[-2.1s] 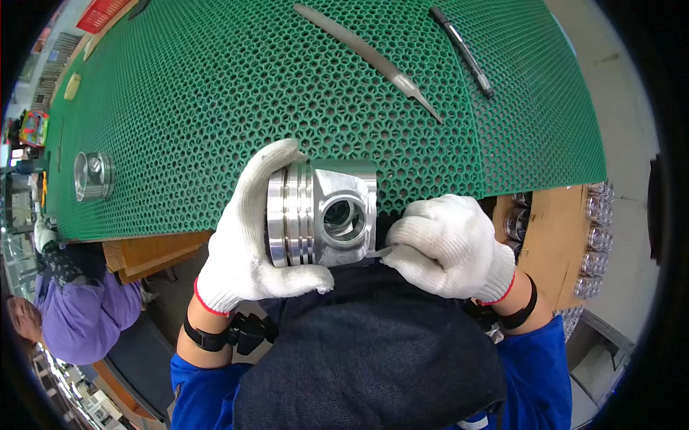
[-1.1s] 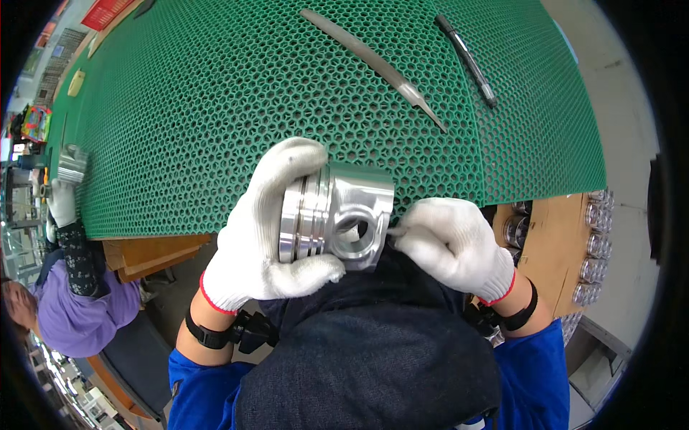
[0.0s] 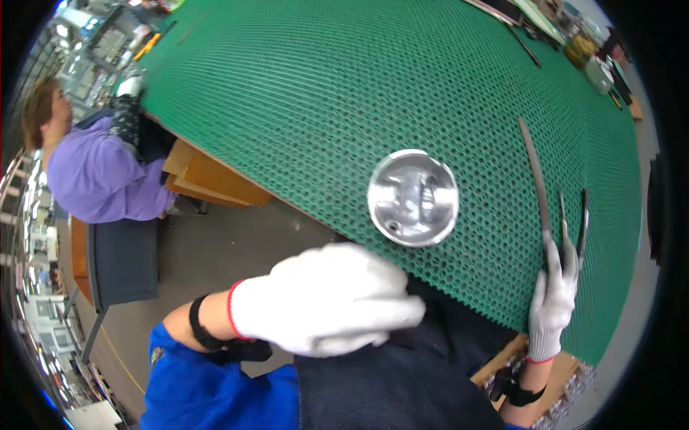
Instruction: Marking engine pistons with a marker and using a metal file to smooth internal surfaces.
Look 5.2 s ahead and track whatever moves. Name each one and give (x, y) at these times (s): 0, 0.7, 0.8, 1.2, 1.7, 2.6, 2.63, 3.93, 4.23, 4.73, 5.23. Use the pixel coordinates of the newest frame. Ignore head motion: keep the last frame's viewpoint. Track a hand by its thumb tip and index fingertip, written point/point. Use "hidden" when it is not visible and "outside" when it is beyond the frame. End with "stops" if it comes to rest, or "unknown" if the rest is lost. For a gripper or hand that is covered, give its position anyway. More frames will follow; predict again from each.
silver engine piston: (413, 198) (194, 68) (204, 75) stops
silver engine piston: hidden hidden hidden hidden hidden hidden hidden outside (525, 276) (426, 185) (453, 230)
silver engine piston: hidden hidden hidden hidden hidden hidden hidden hidden (514, 164) (374, 100) (374, 100)
thin metal scraper tool: (564, 220) (564, 239) (564, 239) (564, 239) (564, 239) (564, 239) (564, 239) (564, 239) (564, 239) (564, 239) (556, 268)
left hand: (374, 327)/(407, 292) (255, 76)/(235, 50) (315, 92)/(304, 51) (456, 301)/(518, 289) (538, 357)/(569, 344) (541, 364)/(572, 346) (542, 364)/(573, 346) (473, 320)/(505, 278) (344, 183)/(337, 175) (348, 213)/(354, 202) (433, 281)/(453, 199)
right hand: (549, 276)/(555, 239) (552, 279)/(557, 242) (554, 290)/(559, 249) (536, 370)/(555, 357) (568, 395)/(573, 394) (568, 360)/(578, 356) (567, 362)/(578, 357) (563, 419)/(581, 397) (543, 255)/(554, 173) (565, 217)/(564, 177) (555, 239)/(562, 208)

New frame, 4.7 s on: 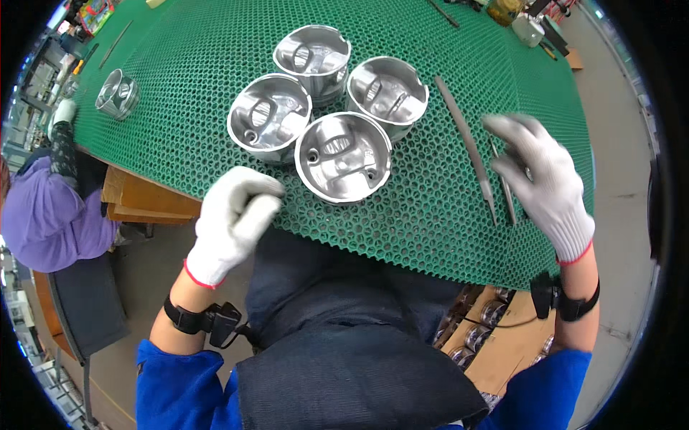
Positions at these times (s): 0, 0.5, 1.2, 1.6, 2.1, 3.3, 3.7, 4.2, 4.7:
silver engine piston: (342, 157) (381, 196) (397, 250) (383, 268) (391, 245) (414, 251) (422, 230) (352, 192) (358, 196)
long flat metal file: (473, 148) (473, 148) (473, 148) (473, 148) (473, 148) (473, 148) (473, 148) (475, 152) (500, 246)
thin metal scraper tool: (505, 185) (503, 214) (498, 256) (444, 279) (422, 285) (420, 294) (414, 310) hidden hidden
left hand: (268, 201)/(273, 189) (369, 251)/(367, 163) (372, 297)/(399, 203) (359, 322)/(387, 243) (367, 311)/(389, 184) (384, 316)/(415, 196) (417, 272)/(417, 171) (310, 239)/(319, 155) (341, 296)/(353, 245)
right hand: (501, 161)/(491, 121) (498, 186)/(498, 155) (500, 261)/(487, 233) (446, 290)/(433, 269) (434, 296)/(429, 275) (431, 306)/(428, 284) (436, 318)/(426, 304) (484, 198)/(490, 173) (503, 318)/(515, 272)

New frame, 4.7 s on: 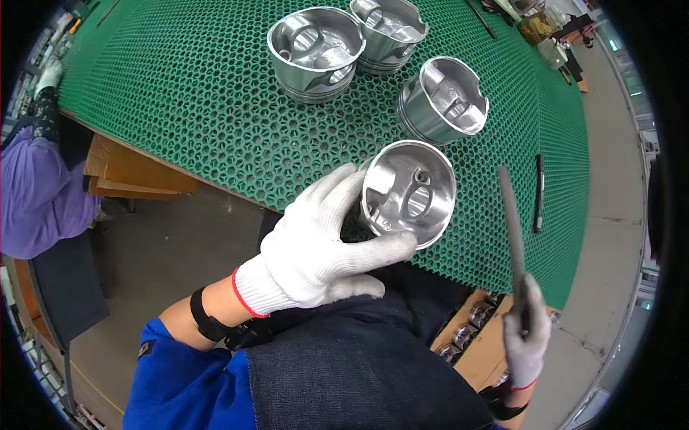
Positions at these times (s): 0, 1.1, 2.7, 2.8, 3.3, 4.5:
silver engine piston: (407, 196) (428, 201) (153, 35) (153, 35) hidden hidden
silver engine piston: (314, 54) (314, 54) (314, 54) (318, 162) (404, 226) (418, 262)
long flat metal file: (517, 254) (518, 210) (510, 195) stops
left hand: (374, 299)/(400, 248) (357, 280)/(358, 173) (312, 235)/(255, 125) (323, 241)/(269, 129) (377, 283)/(398, 158) (383, 325)/(430, 232)
right hand: (509, 318)/(524, 278) (523, 262)/(540, 229) (484, 248)/(486, 221) (484, 248)/(486, 221) (476, 245)/(480, 218) (467, 279)/(438, 290)

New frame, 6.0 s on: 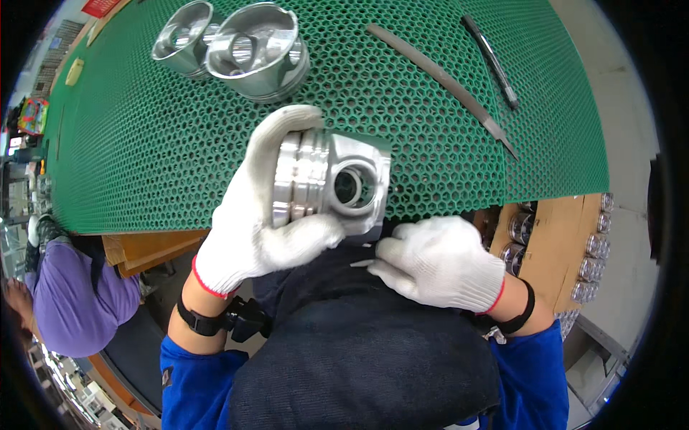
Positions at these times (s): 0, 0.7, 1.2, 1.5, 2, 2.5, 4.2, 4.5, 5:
silver engine piston: (331, 185) (179, 175) (139, 207) (133, 198) (167, 186) (66, 152) (66, 152) (66, 152) hidden
silver engine piston: (257, 52) (257, 52) (257, 52) (257, 52) (257, 52) (257, 52) (266, 48) (197, 185) (312, 216)
long flat metal file: (450, 86) (449, 174) (199, 154) (215, 175) (407, 8) (415, 68) stops
thin metal scraper tool: (367, 262) hidden hidden hidden hidden hidden hidden hidden (401, 202)
left hand: (335, 238)/(303, 115) (240, 241)/(198, 191) (277, 252)/(249, 208) (280, 249)/(262, 213) (255, 232)/(172, 178) (294, 303)/(270, 248) (276, 112)/(278, 77) (230, 228)/(155, 168) (331, 278)/(303, 205)
right hand: (376, 273)/(397, 261) (466, 230)/(467, 178) (251, 156)/(185, 141) (256, 180)/(201, 162) (453, 53)/(431, 3) unknown

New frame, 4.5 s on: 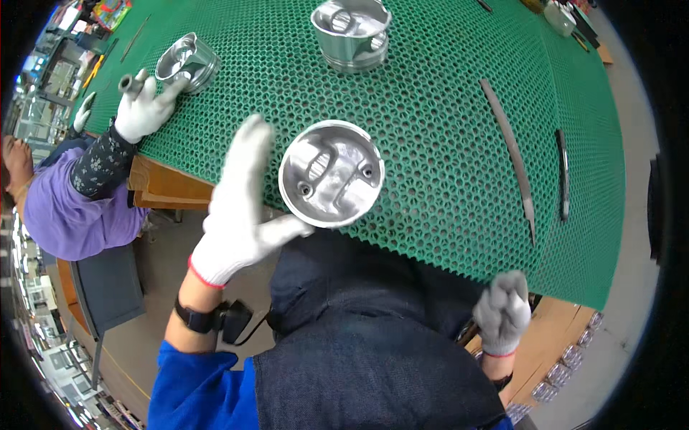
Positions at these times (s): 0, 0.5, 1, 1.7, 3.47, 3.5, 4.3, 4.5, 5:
silver engine piston: (332, 174) (413, 245) (423, 233) (435, 233) (210, 41) (193, 42) (169, 50) stops
silver engine piston: (351, 32) (351, 32) (351, 32) (351, 32) (351, 32) (351, 32) (318, 148) (390, 186) (410, 255)
thin metal scraper tool: hidden (466, 258) (467, 248) (494, 257) hidden hidden hidden hidden hidden
left hand: (316, 221)/(268, 130) (384, 300)/(406, 233) (391, 296)/(408, 163) (398, 305)/(429, 161) (211, 85)/(200, 60) (196, 67)/(183, 50) (311, 213)/(261, 117) (387, 252)/(365, 123) (377, 315)/(407, 223)
right hand: (517, 303)/(508, 277) (470, 270)/(455, 249) (470, 263)/(467, 240) (499, 262)/(476, 250) (494, 254)/(502, 232) (487, 253)/(494, 230) (494, 243)/(498, 223) (483, 250)/(493, 226) (470, 279)/(455, 277)

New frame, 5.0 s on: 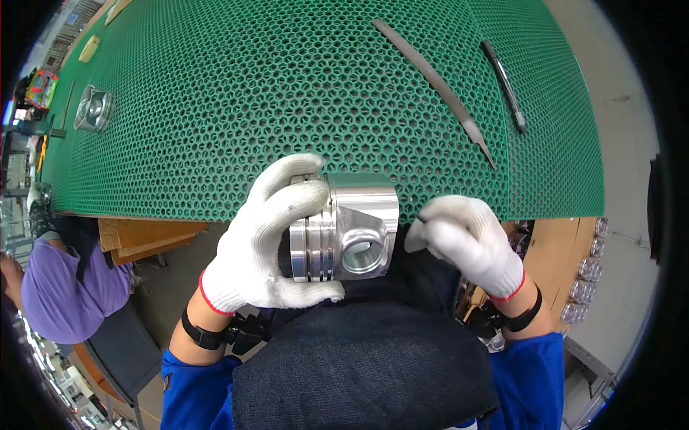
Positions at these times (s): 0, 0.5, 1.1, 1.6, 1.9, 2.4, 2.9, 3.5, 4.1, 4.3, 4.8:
silver engine piston: (343, 227) (340, 201) (323, 176) (362, 210) (358, 185) (317, 152) (296, 167) (301, 174) (321, 165) (314, 168) (307, 161)
long flat metal file: (442, 89) (442, 89) (442, 89) (442, 89) (442, 89) (438, 90) (475, 206) (357, 147) (276, 172) (256, 125) (348, 43)
thin metal scraper tool: hidden (401, 232) (464, 227) (421, 205) (386, 261) hidden hidden hidden (362, 226) (379, 116) (386, 31)
left hand: (337, 298)/(327, 194) (338, 279)/(304, 134) (206, 179)/(291, 105) (344, 283)/(341, 156) (359, 231)/(332, 112) (281, 201)/(266, 113) (302, 230)/(282, 202) (307, 226)/(288, 203) (313, 268)/(322, 209) (314, 263)/(320, 209) (313, 301)/(278, 192)
right hand: (427, 233)/(414, 236) (401, 241)/(418, 229) (464, 235)/(443, 253) (423, 213)/(409, 229) (396, 270)/(421, 261) (452, 131)/(455, 104) (489, 268)/(490, 227) (435, 207)/(405, 162) (366, 199)/(264, 152) (311, 152)/(260, 127) (395, 38)/(375, 1)

